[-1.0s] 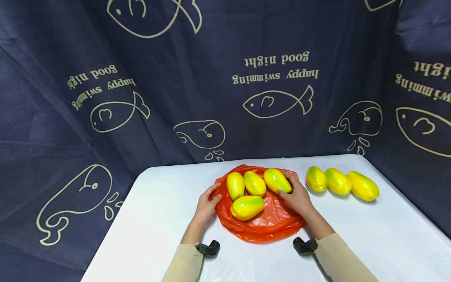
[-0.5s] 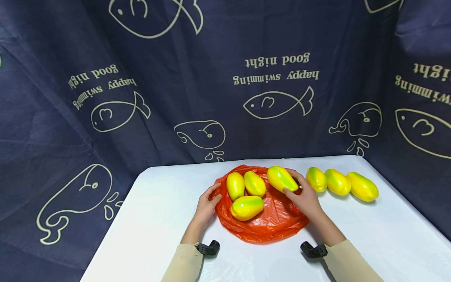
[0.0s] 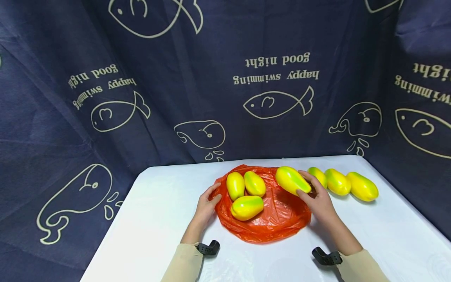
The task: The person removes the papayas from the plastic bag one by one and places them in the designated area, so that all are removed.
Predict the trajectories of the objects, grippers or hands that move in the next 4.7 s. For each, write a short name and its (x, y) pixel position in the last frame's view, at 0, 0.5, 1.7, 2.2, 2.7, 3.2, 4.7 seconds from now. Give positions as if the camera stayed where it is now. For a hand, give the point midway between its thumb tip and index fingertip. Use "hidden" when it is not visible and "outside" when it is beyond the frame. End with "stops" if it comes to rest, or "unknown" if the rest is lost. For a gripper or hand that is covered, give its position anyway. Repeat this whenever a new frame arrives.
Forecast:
yellow-green papaya: (293, 181) (307, 184) (339, 202) (347, 206) (350, 208) stops
right hand: (300, 181) (315, 184) (346, 201) (354, 205) (356, 204) (355, 202) (299, 182)

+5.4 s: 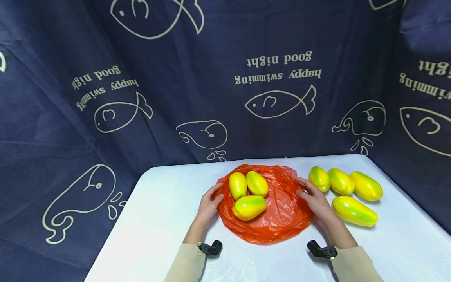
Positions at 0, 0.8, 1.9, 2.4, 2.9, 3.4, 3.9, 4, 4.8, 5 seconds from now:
yellow-green papaya: (249, 208) (249, 208) (249, 208) (249, 207) (250, 206) (249, 206) (242, 200) (240, 198) (208, 181) (201, 180)
left hand: (223, 189) (223, 188) (245, 196) (249, 203) (250, 206) (249, 205) (240, 200) (238, 198) (205, 182) (198, 182)

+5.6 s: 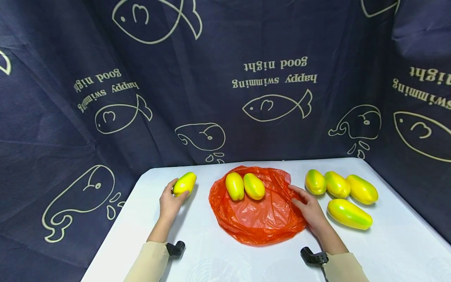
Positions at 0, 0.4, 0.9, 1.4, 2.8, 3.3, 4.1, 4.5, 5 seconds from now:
left hand: (181, 187) (176, 189) (175, 190) (177, 190) (192, 177) (212, 175) (231, 179) (233, 181) (234, 183)

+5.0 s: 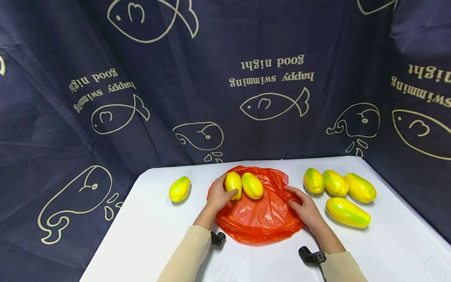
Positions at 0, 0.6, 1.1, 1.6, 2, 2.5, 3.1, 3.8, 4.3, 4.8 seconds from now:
yellow-green papaya: (233, 186) (233, 186) (233, 185) (222, 178) (209, 176) (201, 182) (204, 186) (204, 186) stops
left hand: (232, 182) (233, 183) (231, 182) (220, 176) (206, 174) (199, 180) (204, 183) (204, 180) (217, 172) (237, 171)

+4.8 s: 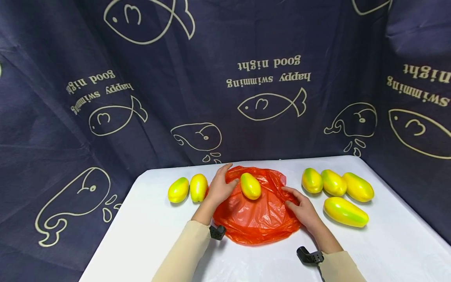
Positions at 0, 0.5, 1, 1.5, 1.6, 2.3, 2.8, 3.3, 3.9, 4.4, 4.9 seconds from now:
yellow-green papaya: (250, 186) (250, 186) (251, 186) (251, 186) (251, 186) (250, 185) (242, 186) (226, 188) (199, 200) (186, 215) (187, 220)
left hand: (235, 172) (248, 178) (254, 182) (255, 186) (255, 186) (253, 186) (245, 187) (227, 190) (198, 204) (187, 219) (187, 223)

